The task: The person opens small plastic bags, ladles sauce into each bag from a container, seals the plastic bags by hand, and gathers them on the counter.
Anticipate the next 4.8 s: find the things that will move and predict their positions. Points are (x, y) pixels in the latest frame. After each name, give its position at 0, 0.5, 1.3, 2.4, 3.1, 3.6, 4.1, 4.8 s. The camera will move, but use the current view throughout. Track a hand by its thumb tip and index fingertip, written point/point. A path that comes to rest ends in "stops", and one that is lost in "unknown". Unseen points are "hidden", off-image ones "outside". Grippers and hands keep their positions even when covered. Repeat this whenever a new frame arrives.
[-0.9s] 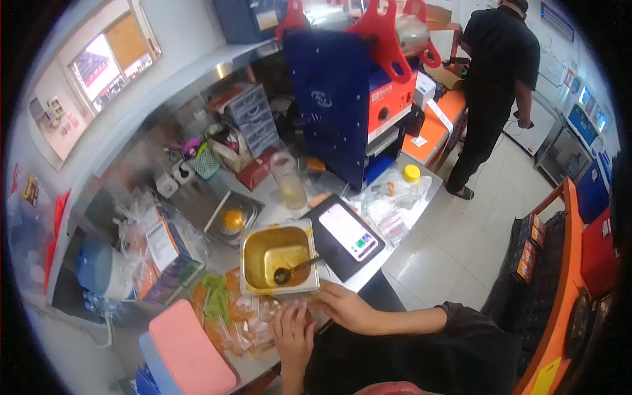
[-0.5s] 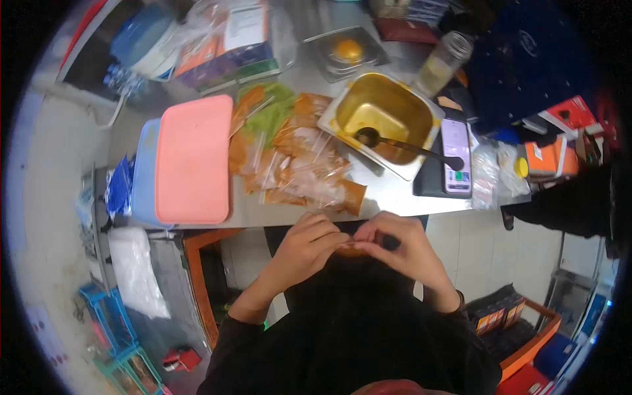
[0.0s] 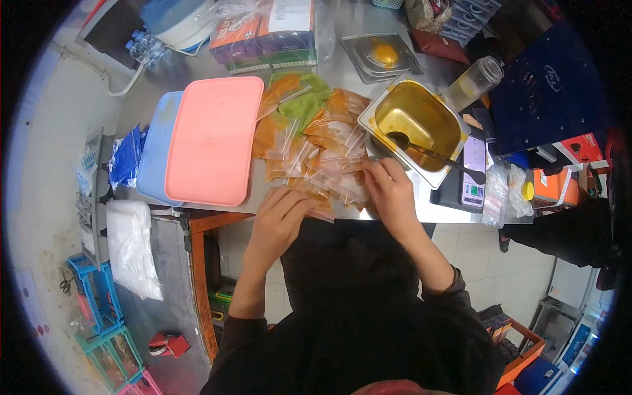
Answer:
bunch of small orange sauce bags: (314, 204) (320, 205) (301, 206) (290, 203) (281, 209) (284, 207) (284, 199) (283, 192)
small bag of orange sauce: hidden hidden (334, 140) (334, 140) (330, 166) hidden hidden hidden
left hand: (305, 212)/(310, 203) (311, 212)/(311, 209) (292, 199)/(296, 190) (282, 214)/(284, 208) (271, 212)/(274, 199) (274, 202)/(275, 195) stops
right hand: (368, 175)/(368, 168) (331, 218)/(326, 206) (309, 195)/(305, 183) (299, 214)/(293, 201) (331, 163)/(330, 153) (294, 205)/(289, 194) (316, 154)/(318, 142) (355, 158)/(351, 140)

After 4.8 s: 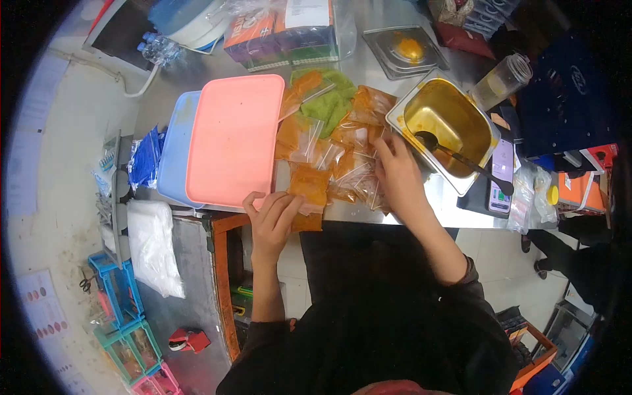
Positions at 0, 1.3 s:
small bag of orange sauce: (295, 140) (288, 155)
right hand: (383, 161)/(378, 143) (296, 145)/(288, 135)

